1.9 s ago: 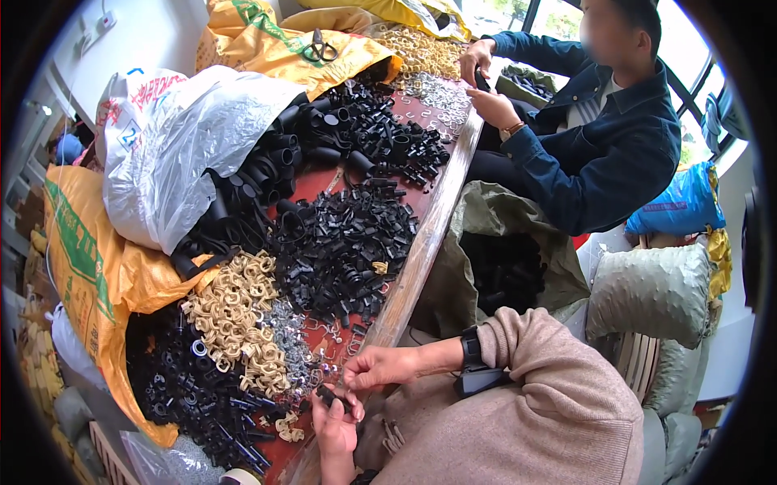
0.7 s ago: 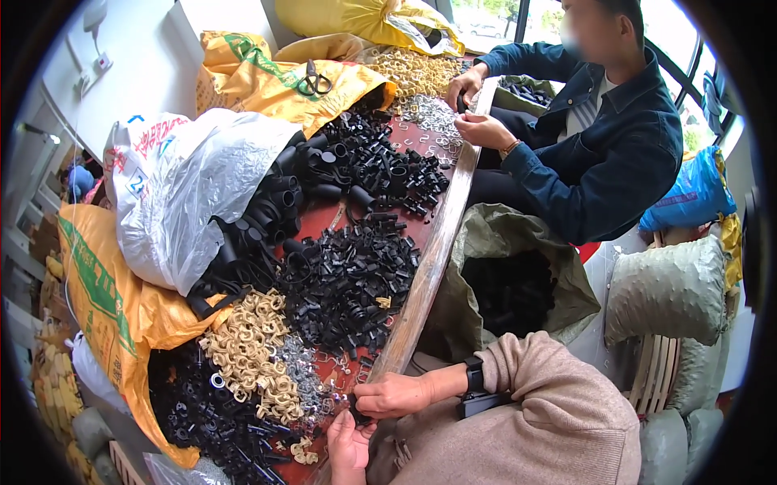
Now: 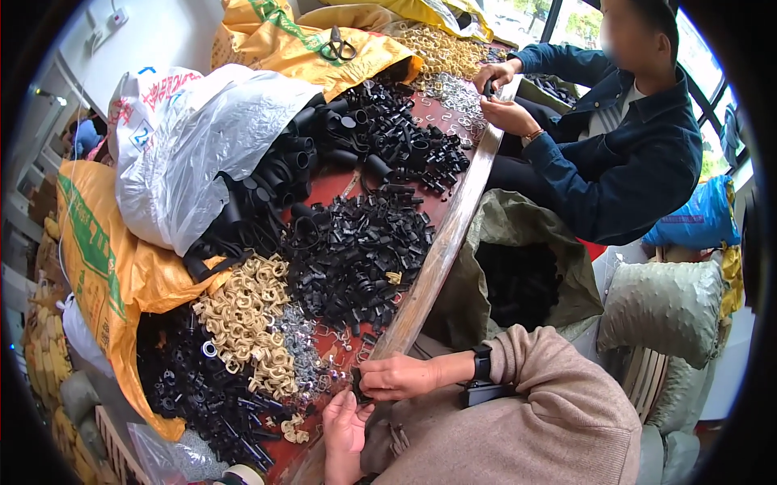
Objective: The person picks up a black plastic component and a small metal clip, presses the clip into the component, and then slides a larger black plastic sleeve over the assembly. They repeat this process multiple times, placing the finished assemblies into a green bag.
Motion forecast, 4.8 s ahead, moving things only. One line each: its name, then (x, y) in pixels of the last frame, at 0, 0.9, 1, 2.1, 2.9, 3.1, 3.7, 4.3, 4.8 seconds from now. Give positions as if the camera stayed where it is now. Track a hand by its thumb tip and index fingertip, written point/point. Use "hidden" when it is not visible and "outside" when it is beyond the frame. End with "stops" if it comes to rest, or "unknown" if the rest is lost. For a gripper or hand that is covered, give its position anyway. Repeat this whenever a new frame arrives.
black plastic core component: (361, 386) (365, 384) (365, 384) (324, 404) (321, 399) (315, 403) (319, 401) (320, 404) (324, 408)
left hand: (348, 395)/(355, 385) (358, 395)/(365, 380) (359, 395)/(366, 381) (322, 414)/(326, 399) (319, 414)/(320, 392) (315, 418)/(315, 396) (319, 417)/(316, 396) (319, 421)/(316, 397) (326, 424)/(321, 402)
right hand: (373, 396)/(371, 389) (377, 393)/(375, 387) (378, 393)/(375, 388) (343, 361)/(336, 356) (333, 399)/(334, 393) (338, 412)/(333, 397) (345, 410)/(332, 391) (348, 410)/(342, 402) (349, 409)/(349, 402)

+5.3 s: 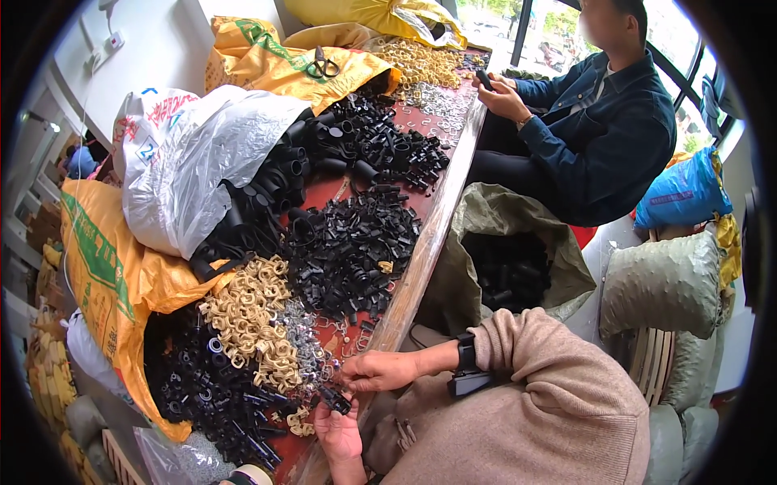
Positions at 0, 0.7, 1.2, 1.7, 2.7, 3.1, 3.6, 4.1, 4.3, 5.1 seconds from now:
black plastic core component: (334, 399) (328, 400) (314, 404) (312, 405) (327, 407) (327, 406) (328, 407) (328, 406) (332, 404) (332, 401)
black sleeved assembly with strap: (483, 80) (483, 80) (483, 80) (536, 148) (427, 223) (395, 263) (380, 291) (371, 240) (439, 244) hidden
left hand: (336, 412)/(329, 396) (326, 412)/(321, 397) (309, 417)/(316, 401) (308, 421)/(315, 406) (327, 421)/(323, 400) (327, 420)/(324, 400) (329, 422)/(325, 400) (329, 421)/(325, 400) (333, 419)/(328, 397) (339, 418)/(330, 401)
right hand: (353, 390)/(354, 385) (356, 374)/(356, 366) (506, 188)/(508, 187) (522, 158)/(528, 160) (439, 246)/(413, 237) (420, 295)/(388, 286) (404, 329)/(378, 308) (437, 291)/(420, 270) (498, 249)/(491, 229) (350, 397)/(351, 392)

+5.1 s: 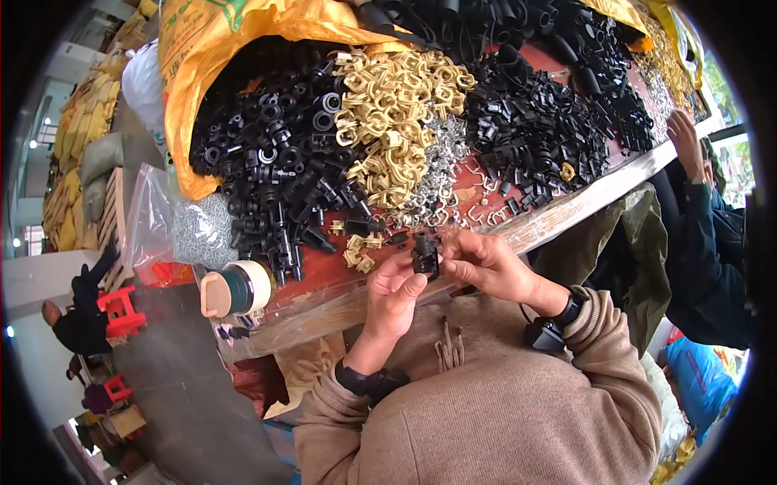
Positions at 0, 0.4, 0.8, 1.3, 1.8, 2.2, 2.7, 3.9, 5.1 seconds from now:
black plastic core component: (425, 255) (418, 260) (425, 266) (434, 270) (442, 277) (441, 273) (420, 282) hidden (414, 241)
small metal clip: (442, 251) (437, 257) (443, 268) (452, 273) hidden hidden hidden hidden hidden
left hand: (420, 279)/(420, 253) (407, 281)/(412, 258) (415, 285)/(418, 266) (419, 288)/(432, 269) (429, 295)/(443, 273) (429, 288)/(441, 269) (408, 300)/(420, 280) (339, 270)/(343, 259) (399, 240)/(405, 224)
right hand: (448, 265)/(451, 260) (446, 254)/(449, 258) (452, 265)/(456, 267) (458, 275)/(466, 277) (454, 292)/(459, 286) (457, 290)/(455, 286) (431, 299)/(437, 289) (385, 207)/(383, 191) (436, 216)/(424, 197)

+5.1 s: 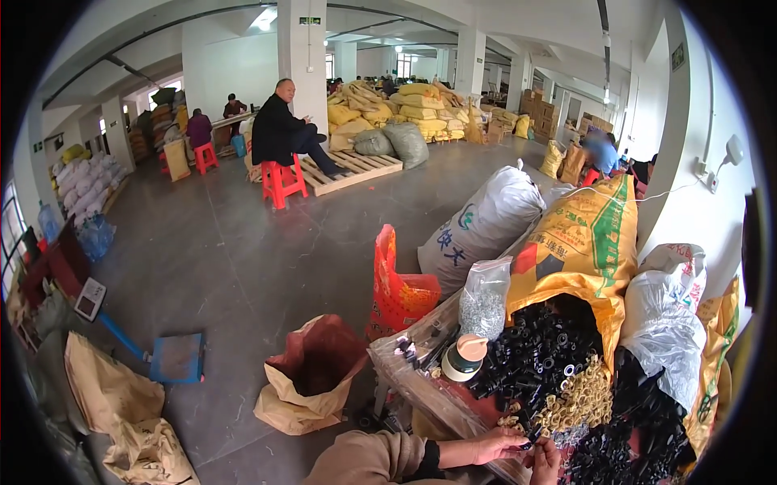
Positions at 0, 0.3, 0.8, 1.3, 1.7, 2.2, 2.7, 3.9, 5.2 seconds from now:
black plastic core component: (524, 446) (529, 449) (533, 445) (536, 442) (516, 441) (521, 436) (523, 446) (526, 479) (546, 454)
beige plastic clip: hidden hidden hidden (541, 451) (525, 456) (536, 451) hidden (521, 478) (540, 457)
left hand: (524, 438)/(530, 437) (528, 441)/(532, 442) (526, 449)/(534, 448) (528, 444)/(535, 442) (510, 439)/(518, 443) (515, 433)/(523, 436) (518, 442)/(525, 444) (522, 472)/(517, 480) (536, 459)/(539, 457)
right hand: (538, 449)/(540, 439) (536, 449)/(540, 442) (542, 455)/(539, 459) (543, 455)/(540, 452) (518, 465)/(523, 459) (529, 459)/(542, 448) (533, 466)/(546, 455) outside/(535, 468) (552, 464)/(556, 452)

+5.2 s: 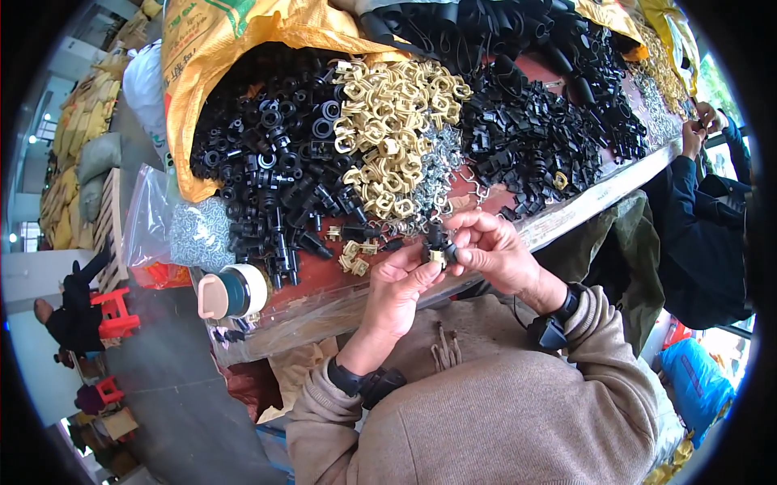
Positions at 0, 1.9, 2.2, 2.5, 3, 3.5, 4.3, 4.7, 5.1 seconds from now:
black plastic core component: (438, 242) (434, 259) (421, 253) (430, 265) (438, 280) (416, 279) hidden hidden hidden
beige plastic clip: (436, 256) (418, 261) (407, 253) (426, 264) (431, 277) (415, 279) hidden hidden hidden
black plastic sleeve: hidden (471, 241) (486, 220) (462, 264) (464, 276) (447, 278) (451, 296) (479, 288) (492, 325)
left hand: (434, 263)/(438, 245) (415, 268)/(423, 249) (411, 261)/(417, 245) (432, 267)/(435, 255) (438, 280)/(441, 265) (410, 253)/(438, 231) (462, 288)/(452, 238) (469, 285)/(465, 232) (494, 273)/(501, 217)
right hand: (461, 251)/(448, 230) (483, 249)/(460, 234) (492, 237)/(479, 218) (469, 271)/(460, 255) (470, 282)/(464, 263) (457, 290)/(447, 257) (453, 338)/(422, 262) (468, 310)/(456, 261) (478, 333)/(469, 301)

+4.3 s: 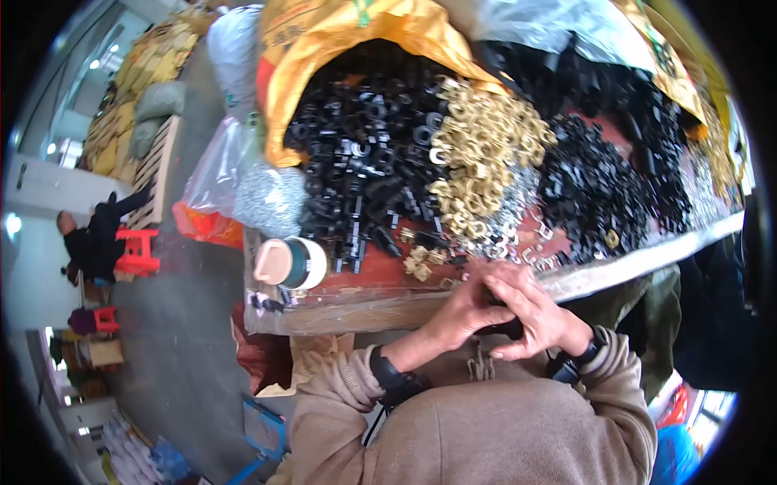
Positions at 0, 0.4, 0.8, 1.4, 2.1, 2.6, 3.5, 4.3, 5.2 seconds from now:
black plastic sleeve: (504, 318) (528, 317) (533, 352) (552, 337) (538, 332) (538, 324) (538, 309) (519, 322) (635, 332)
left hand: (514, 313)/(515, 266) (522, 311)/(525, 264) (552, 303)/(560, 259) (565, 265)/(581, 256) (559, 266)/(571, 277) (593, 350)/(617, 302) (547, 320)/(551, 292) (526, 331)/(533, 304) (480, 302)/(492, 272)
right hand: (494, 357)/(491, 280) (513, 334)/(517, 287) (517, 357)/(520, 326) (537, 352)/(543, 318) (526, 344)/(523, 317) (534, 392)/(529, 376) (518, 334)/(556, 263) (503, 342)/(534, 275) (620, 334)/(633, 316)

